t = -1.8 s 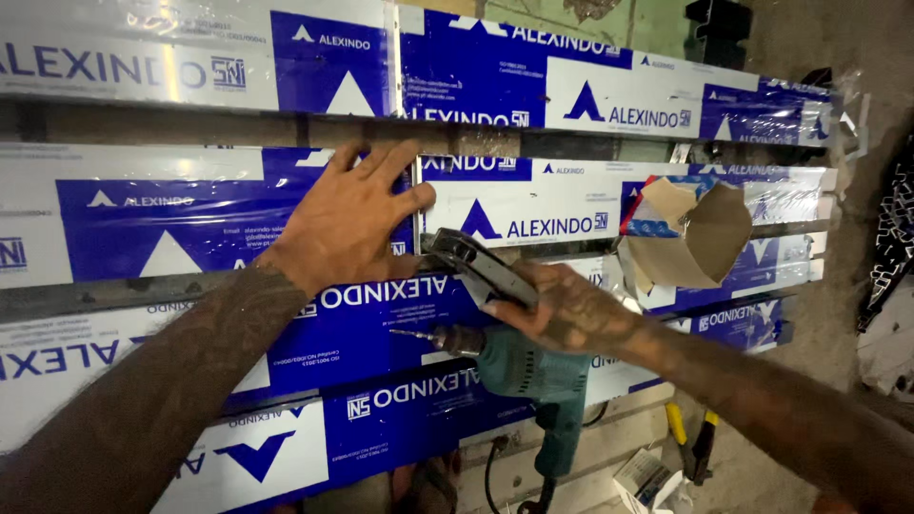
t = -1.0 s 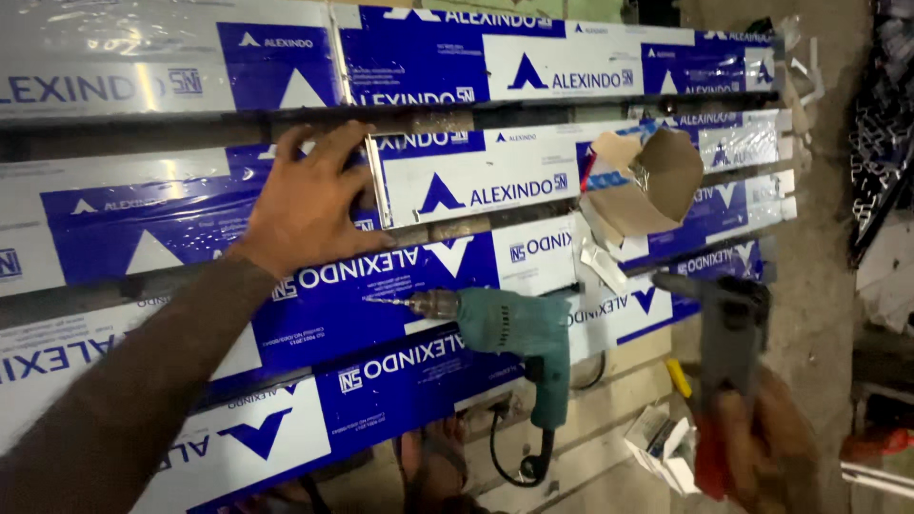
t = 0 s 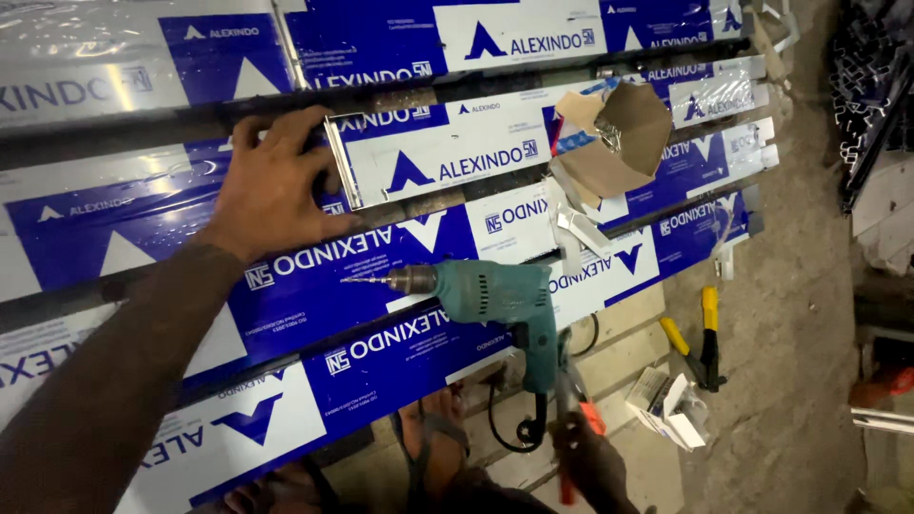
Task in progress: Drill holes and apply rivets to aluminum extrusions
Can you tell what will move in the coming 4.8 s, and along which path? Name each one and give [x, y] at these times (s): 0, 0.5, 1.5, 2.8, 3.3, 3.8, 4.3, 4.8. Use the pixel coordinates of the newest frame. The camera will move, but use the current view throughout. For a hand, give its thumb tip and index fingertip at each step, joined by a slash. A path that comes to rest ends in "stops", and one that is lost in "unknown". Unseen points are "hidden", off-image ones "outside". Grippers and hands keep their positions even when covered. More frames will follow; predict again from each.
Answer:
hand rivet gun with orange-red handles: [570, 407] [525, 380] stops
teal corded electric drill: [500, 300] [500, 300] [496, 300] [500, 305] [496, 295] [494, 293] [493, 293] [637, 248]
left hand: [364, 228]/[339, 172] [360, 229]/[326, 189] [358, 210]/[321, 190] [362, 225]/[323, 192] [360, 222]/[328, 186] [356, 220]/[325, 189] [356, 223]/[333, 189] [355, 224]/[332, 180]
right hand: [558, 435]/[568, 422] [572, 332]/[584, 315] [530, 292]/[533, 293] [537, 299]/[537, 282] [517, 290]/[541, 277] [516, 286]/[532, 280] [516, 284]/[531, 278] [598, 231]/[625, 205]

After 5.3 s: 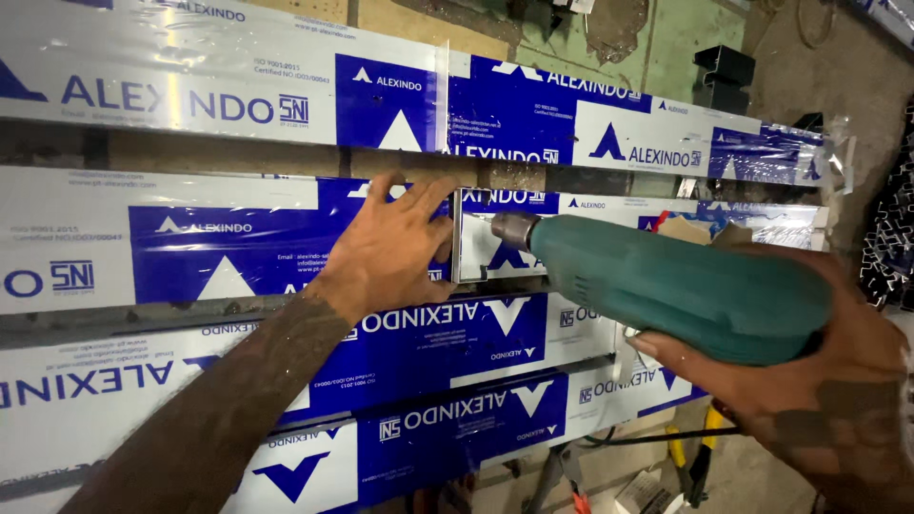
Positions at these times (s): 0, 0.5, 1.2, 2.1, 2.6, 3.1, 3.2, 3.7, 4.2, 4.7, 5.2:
teal corded electric drill: [671, 288] [651, 262] [639, 259] [624, 255] [627, 253] [625, 232] [628, 221] [620, 232] [618, 224] [606, 224] [605, 224]
left hand: [449, 290]/[433, 244] [458, 282]/[443, 234] [456, 286]/[440, 247] [457, 291]/[443, 220] [458, 289]/[448, 175] [466, 292]/[447, 176] [471, 296]/[446, 176] [466, 298]/[443, 187] [461, 296]/[438, 182] [466, 301]/[439, 178] [467, 297]/[436, 185]
right hand: [670, 363]/[733, 235] [644, 341]/[691, 209] [625, 333]/[684, 206] [604, 327]/[678, 195] [620, 341]/[669, 196] [611, 301]/[650, 163] [616, 289]/[658, 156] [595, 300]/[659, 170] [590, 296]/[652, 161] [579, 302]/[635, 161] [580, 299]/[630, 164]

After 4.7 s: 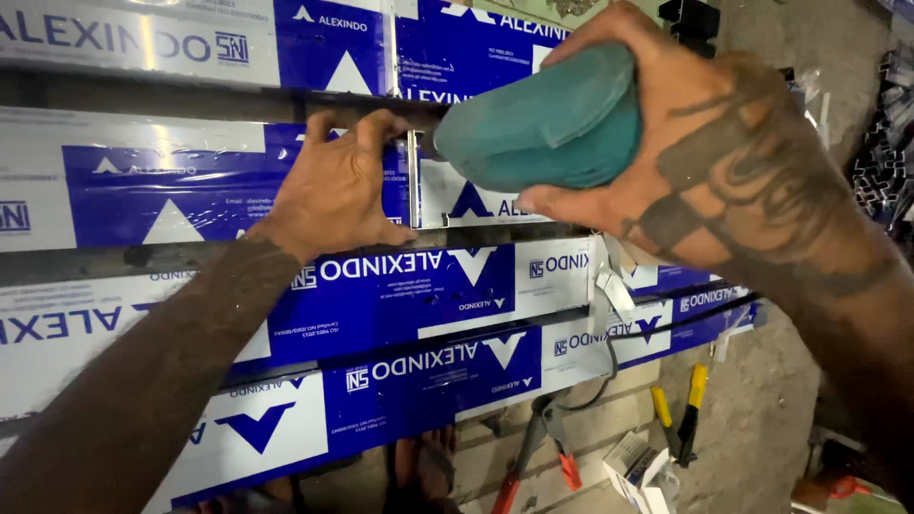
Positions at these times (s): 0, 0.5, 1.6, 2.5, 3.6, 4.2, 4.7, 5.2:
left hand: [430, 247]/[393, 120] [430, 243]/[389, 126] [441, 242]/[413, 122] [416, 244]/[399, 116] [417, 246]/[405, 126] stops
right hand: [519, 208]/[564, 57] [521, 206]/[560, 60] [513, 214]/[555, 65] [547, 195]/[576, 54] [547, 201]/[562, 66] [540, 201]/[560, 70] [538, 199]/[564, 71] [548, 201]/[566, 72]

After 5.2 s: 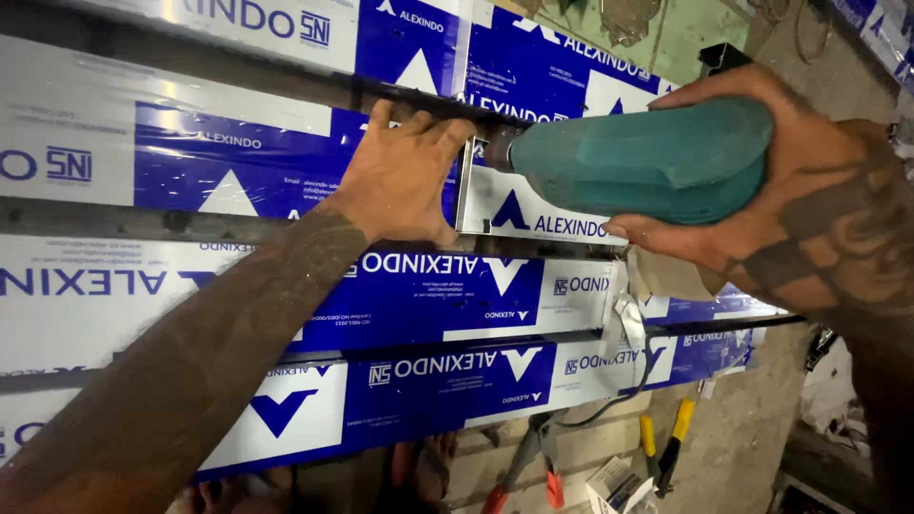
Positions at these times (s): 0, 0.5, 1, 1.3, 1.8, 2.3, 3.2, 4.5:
teal corded electric drill: [636, 163] [633, 167] [636, 170] [637, 170] [639, 179] [640, 178] [644, 181] [657, 175]
right hand: [625, 223]/[665, 103] [624, 233]/[672, 110] [625, 236]/[674, 110] [624, 245]/[671, 114] [624, 250]/[671, 120] [631, 242]/[673, 118] [630, 247]/[672, 122] [649, 235]/[690, 120]

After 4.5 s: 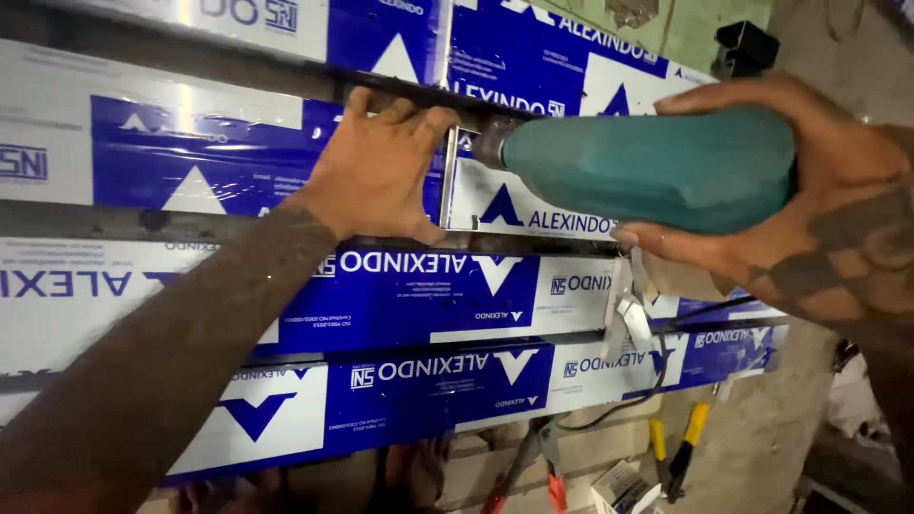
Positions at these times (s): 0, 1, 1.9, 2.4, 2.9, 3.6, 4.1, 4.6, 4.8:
teal corded electric drill: [643, 168] [641, 180] [628, 184] [601, 181] [749, 282] [586, 355] [584, 359] [581, 362] [576, 359]
left hand: [452, 250]/[453, 119] [450, 240]/[457, 114] [462, 250]/[453, 117] [453, 250]/[454, 116] [443, 248]/[454, 115] [435, 219]/[431, 131] [432, 221]/[440, 169] [432, 228]/[445, 167] [426, 246]/[437, 173]
right hand: [635, 235]/[678, 105] [694, 261]/[659, 158] [688, 190]/[663, 120] [640, 246]/[613, 136] [746, 331]/[751, 326] [616, 377]/[577, 363] [613, 383]/[587, 362] [612, 400]/[607, 394] [615, 421]/[610, 417]

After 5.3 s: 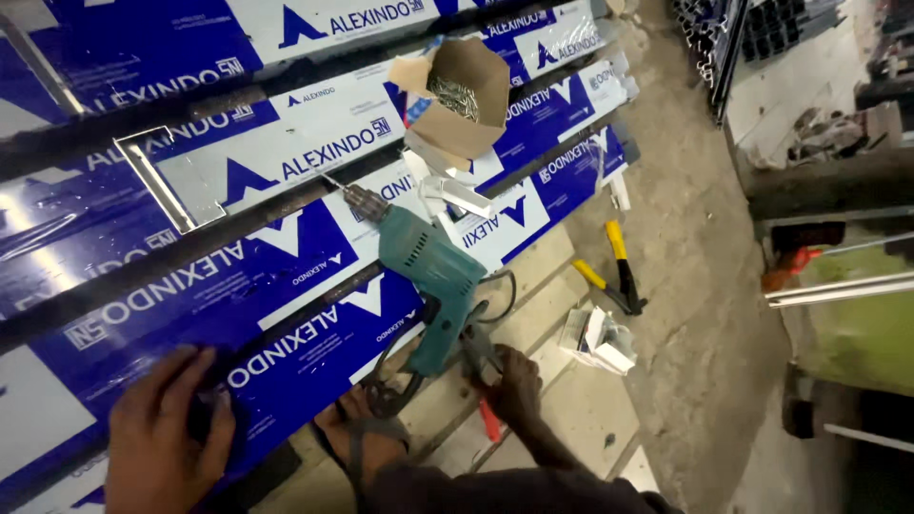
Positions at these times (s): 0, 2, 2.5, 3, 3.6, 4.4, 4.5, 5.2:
hand rivet gun with orange-red handles: [483, 371] hidden hidden [321, 413] [328, 430] [290, 424] [252, 394] [256, 202]
small silver blind rivet: hidden hidden hidden hidden [200, 405] [191, 379] [158, 328] hidden
right hand: [468, 373]/[496, 349] [444, 76]/[464, 87] [437, 63]/[440, 54] [399, 185]/[402, 172] [204, 369]/[188, 386] [194, 397]/[157, 340] [235, 455]/[207, 288] [268, 285]/[226, 236]

